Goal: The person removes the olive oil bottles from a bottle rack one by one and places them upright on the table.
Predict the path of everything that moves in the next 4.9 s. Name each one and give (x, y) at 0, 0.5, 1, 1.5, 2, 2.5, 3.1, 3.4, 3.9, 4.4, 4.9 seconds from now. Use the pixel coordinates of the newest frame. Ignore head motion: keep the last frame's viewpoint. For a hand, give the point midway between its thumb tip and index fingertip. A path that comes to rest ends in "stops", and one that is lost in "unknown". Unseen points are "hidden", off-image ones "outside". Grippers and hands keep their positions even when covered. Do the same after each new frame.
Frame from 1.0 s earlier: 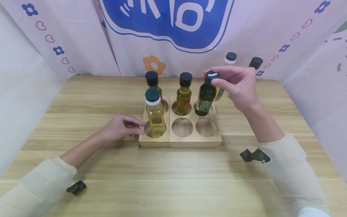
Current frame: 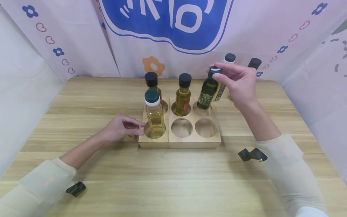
small dark green olive oil bottle: (208, 90) (208, 88) (206, 85) (205, 83) (204, 81) (202, 81) (200, 83) stops
right hand: (208, 70) (207, 67) (206, 66) (205, 65) (205, 63) (201, 64) (197, 67) (195, 69) stops

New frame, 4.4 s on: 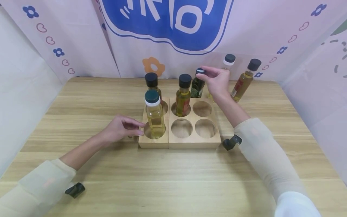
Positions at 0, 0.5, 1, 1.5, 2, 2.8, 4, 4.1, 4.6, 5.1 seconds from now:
right hand: (194, 70) (194, 71) (194, 71) (194, 72) (195, 68) (185, 72) (178, 80) stops

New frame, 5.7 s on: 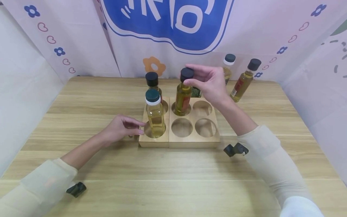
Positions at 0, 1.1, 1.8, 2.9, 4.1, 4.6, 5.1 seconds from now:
red-label oil bottle with black cap: (184, 94) (185, 87) (185, 87) (186, 82) (184, 75) (182, 75) (181, 77)
right hand: (180, 74) (183, 65) (183, 66) (185, 60) (183, 53) (180, 55) (177, 58)

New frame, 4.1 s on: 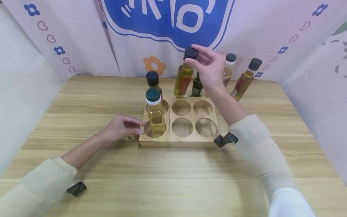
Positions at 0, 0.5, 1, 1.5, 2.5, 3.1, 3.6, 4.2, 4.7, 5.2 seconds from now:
red-label oil bottle with black cap: (184, 75) (182, 75) (181, 77) (180, 80) stops
right hand: (183, 52) (180, 54) (178, 58) (175, 63) (173, 61) (173, 60) (174, 60) (186, 74) (199, 97) (206, 106)

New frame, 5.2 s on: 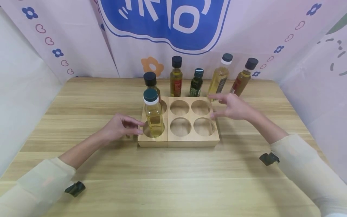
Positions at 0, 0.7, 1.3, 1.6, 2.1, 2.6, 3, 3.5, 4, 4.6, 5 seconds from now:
left hand: (138, 129) (138, 130) (136, 120) (135, 110) (137, 100) (145, 96) (149, 96) (152, 97) (153, 96) (152, 94) (150, 90)

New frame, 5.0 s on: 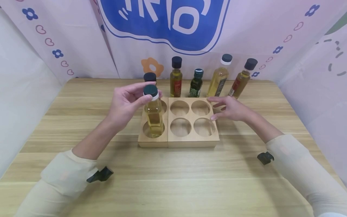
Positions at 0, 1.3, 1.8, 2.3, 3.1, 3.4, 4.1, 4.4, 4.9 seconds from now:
clear yellow oil bottle with green cap: (153, 112) (145, 104) (140, 101) (133, 97) (128, 92) (129, 89) (129, 86) (129, 84) (133, 80)
left hand: (150, 90) (137, 75) (131, 71) (121, 65) (116, 60) (117, 60) (117, 56) (119, 57) (123, 55)

